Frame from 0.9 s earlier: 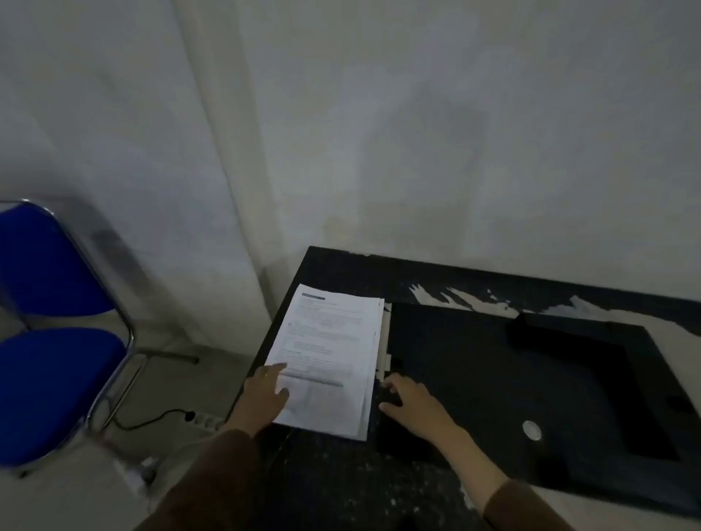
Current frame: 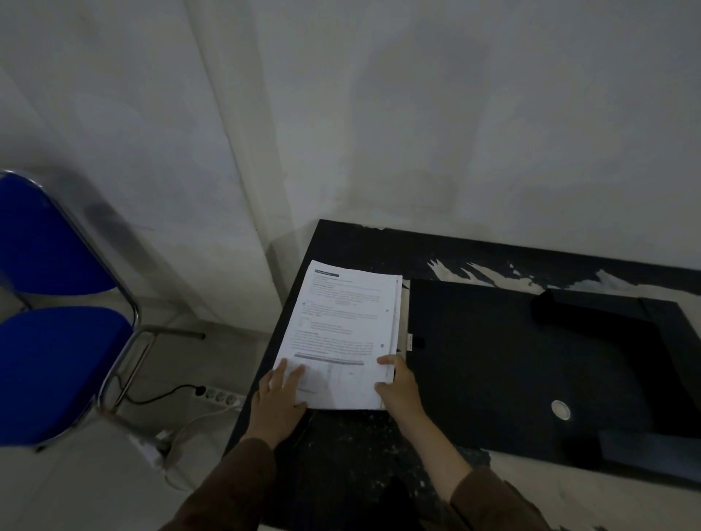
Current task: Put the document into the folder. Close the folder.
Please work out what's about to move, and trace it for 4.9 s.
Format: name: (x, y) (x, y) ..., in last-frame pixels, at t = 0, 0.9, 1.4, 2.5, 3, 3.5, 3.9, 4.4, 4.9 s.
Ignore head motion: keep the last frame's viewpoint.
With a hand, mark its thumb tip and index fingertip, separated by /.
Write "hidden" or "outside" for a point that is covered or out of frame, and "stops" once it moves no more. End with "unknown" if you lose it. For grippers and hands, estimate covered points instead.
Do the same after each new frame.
stack of white printed papers: (344, 334) (473, 351) (523, 367) (592, 384) (676, 395) outside outside outside outside
black box folder: (542, 374) (542, 374) (542, 374) (542, 374) (542, 374) (542, 374) (542, 374) (542, 374) (560, 378)
left hand: (305, 400)/(299, 361) (398, 377)/(395, 357) (443, 395)/(439, 359) (488, 403)/(494, 368) (548, 415)/(540, 370) (600, 421)/(597, 386) (609, 403)/(587, 387) (581, 404)/(574, 389) (447, 409)/(413, 382)
right hand: (381, 388)/(374, 363) (525, 407)/(517, 375) (582, 416)/(570, 382) (634, 444)/(636, 411) outside outside outside (690, 446)/outside (554, 461)/(546, 424)

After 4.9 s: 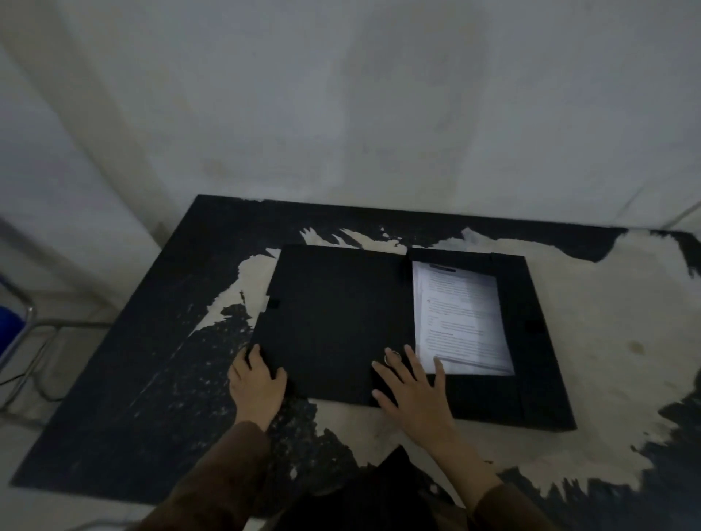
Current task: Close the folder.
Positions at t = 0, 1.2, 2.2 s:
black box folder: (407, 331) (455, 331) (471, 332)
left hand: (280, 367)/(253, 346) (367, 291)/(391, 279) (444, 372)/(445, 331)
right hand: (375, 405)/(378, 373) (394, 278)/(377, 245) (516, 365)/(533, 327)

